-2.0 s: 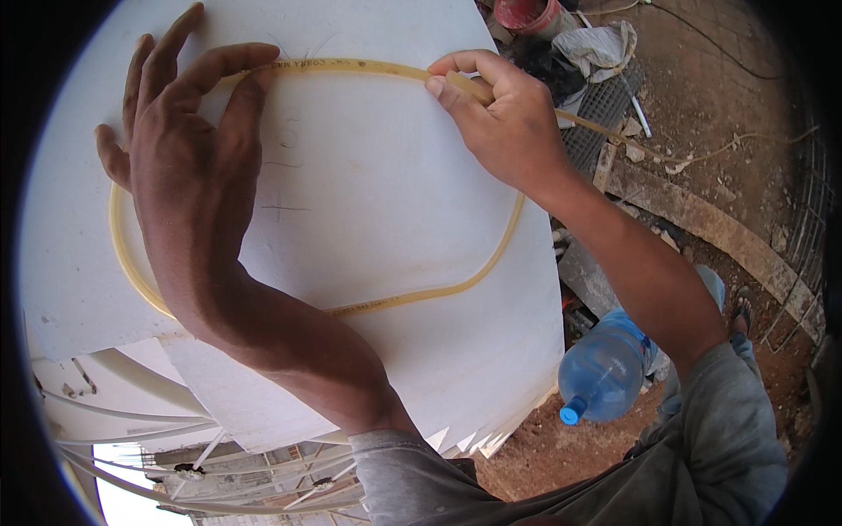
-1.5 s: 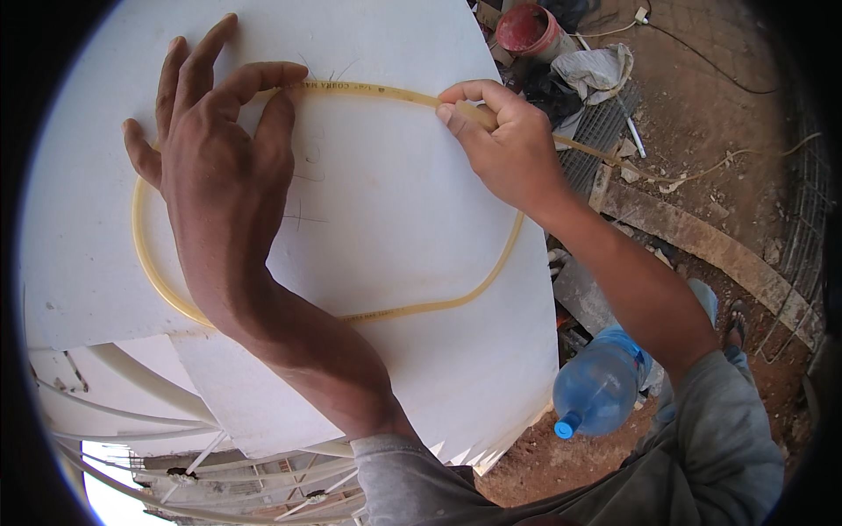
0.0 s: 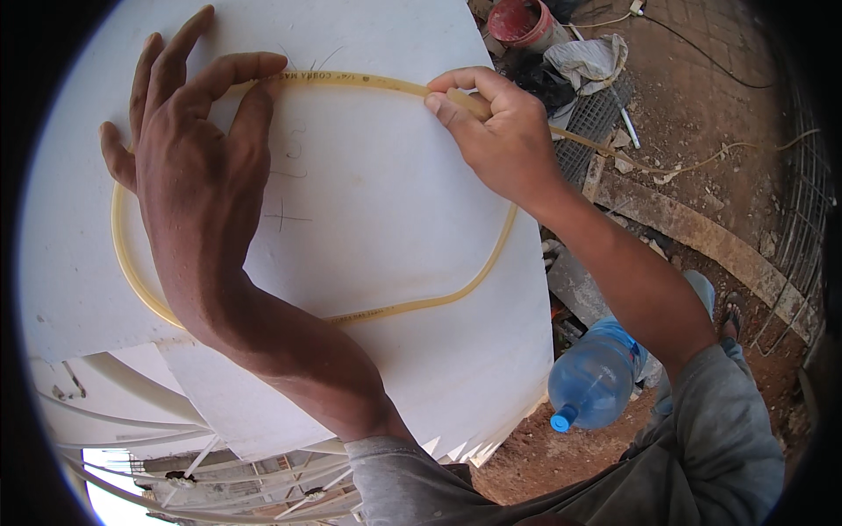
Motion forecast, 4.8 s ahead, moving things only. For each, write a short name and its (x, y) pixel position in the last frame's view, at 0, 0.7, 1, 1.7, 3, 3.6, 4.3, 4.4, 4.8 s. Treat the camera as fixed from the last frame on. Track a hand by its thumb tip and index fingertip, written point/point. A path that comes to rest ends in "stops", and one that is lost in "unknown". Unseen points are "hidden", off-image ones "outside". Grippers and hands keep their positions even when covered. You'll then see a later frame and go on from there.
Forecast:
left hand: (260, 89)/(250, 71) (262, 86)/(250, 68) (259, 89)/(247, 68) (257, 90)/(248, 72) (259, 73)/(274, 67) (261, 74)/(287, 68) (264, 67)/(293, 67) (263, 67)/(293, 66) (263, 76)/(286, 89)
right hand: (429, 105)/(436, 95) (430, 105)/(437, 95) (430, 104)/(435, 94) (431, 102)/(434, 94) (435, 103)/(446, 95) (439, 99)/(448, 93) (657, 198)/(588, 196) (706, 285)/(619, 262) (641, 378)/(606, 336)

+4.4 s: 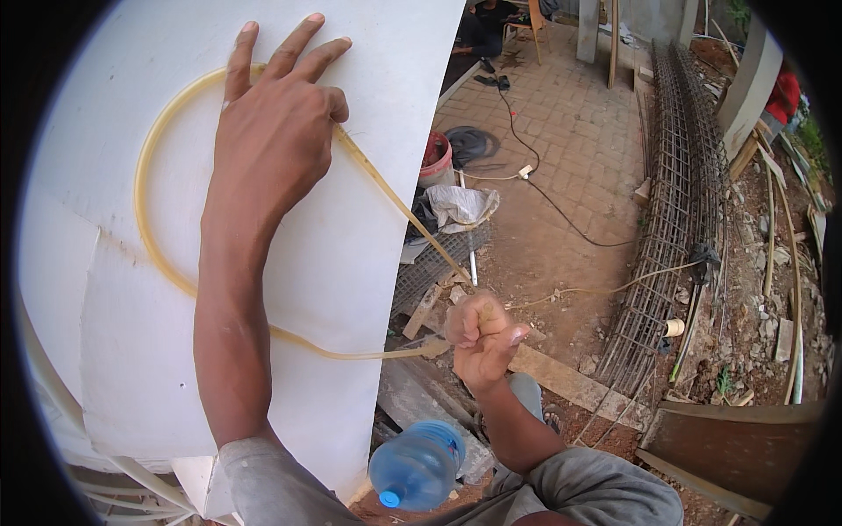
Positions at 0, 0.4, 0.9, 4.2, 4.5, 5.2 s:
translucent yellow hose: (368, 168) (383, 166) (380, 166) hidden (687, 4) (699, 34)
left hand: (318, 104)/(329, 119) (309, 109)/(314, 129) (306, 107)/(306, 127) (597, 100)/(592, 104) (644, 45)/(639, 45) (657, 54)/(656, 59)
right hand: (525, 327)/(464, 328) (490, 378)/(453, 377) (455, 369)/(444, 391) unknown

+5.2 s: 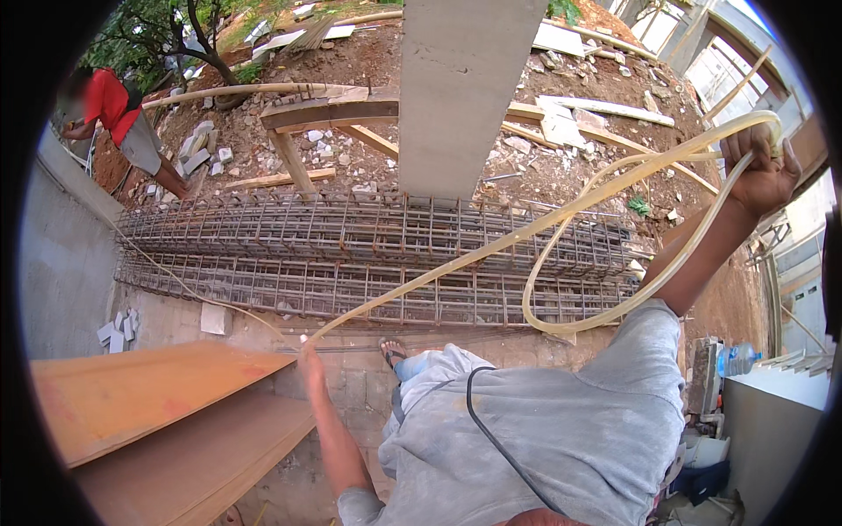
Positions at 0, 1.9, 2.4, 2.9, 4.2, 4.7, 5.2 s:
translucent yellow hose: (566, 212) (224, 117) (301, 51) (296, 76) (442, 19) (453, 20) (401, 3)
left hand: (306, 341)/(310, 343) (131, 171)/(125, 175) unknown
right hand: (784, 145)/(761, 157) (384, 129)/(382, 155) outside/(341, 5) (302, 46)/(317, 57) unknown

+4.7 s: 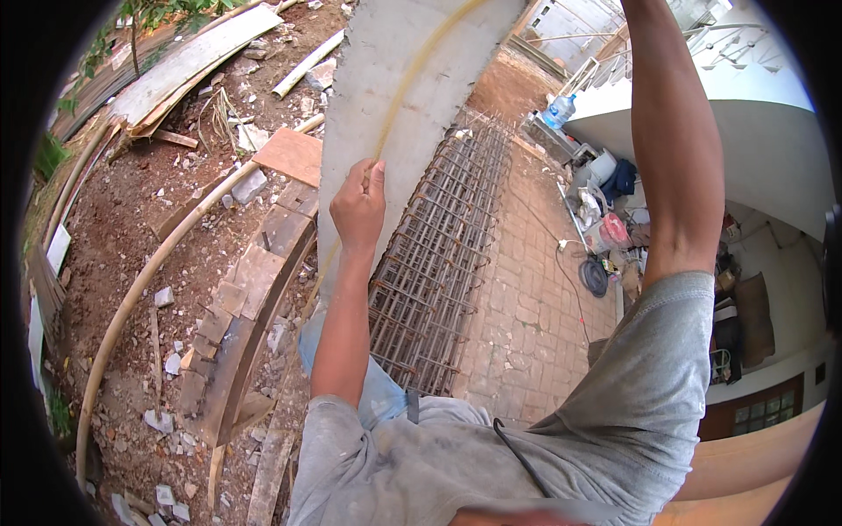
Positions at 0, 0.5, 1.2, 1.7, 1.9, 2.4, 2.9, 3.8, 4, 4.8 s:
translucent yellow hose: (414, 66) (439, 74) (420, 115) (419, 117) (407, 143) (412, 133) (431, 83) (421, 100) (428, 88) (445, 70)
left hand: (380, 164)/(363, 157) (407, 137)/(400, 138) (404, 153)/(396, 150) (399, 169)/(394, 160) (394, 169)/(391, 158) (395, 169)/(392, 159) (405, 134)/(400, 127) (410, 130)/(405, 121) (405, 133)/(399, 124) (424, 115)/(421, 103)

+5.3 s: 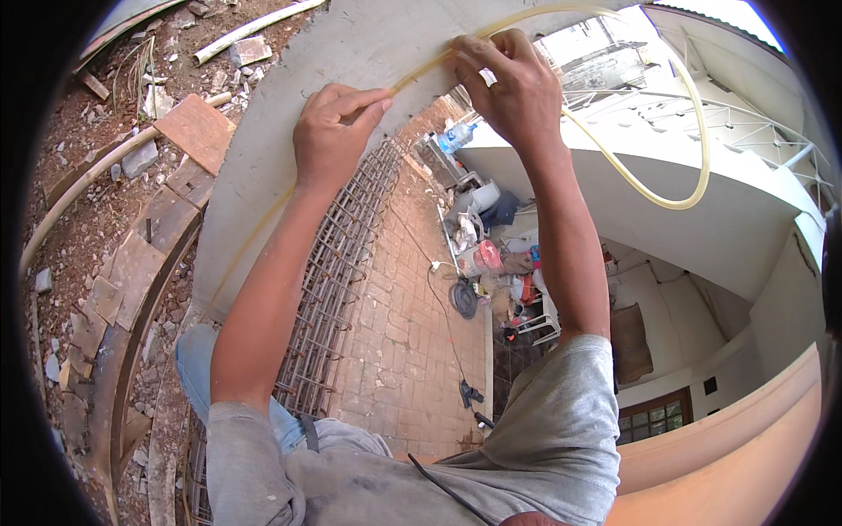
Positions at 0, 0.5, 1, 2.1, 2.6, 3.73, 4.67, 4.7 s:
translucent yellow hose: (424, 68) (430, 64) (424, 69) (436, 58) stops
right hand: (455, 63)/(454, 46) (469, 53)/(470, 33) (466, 56)/(452, 40) (475, 44)/(470, 27) (475, 44)/(470, 27) (480, 43)/(478, 27) stops

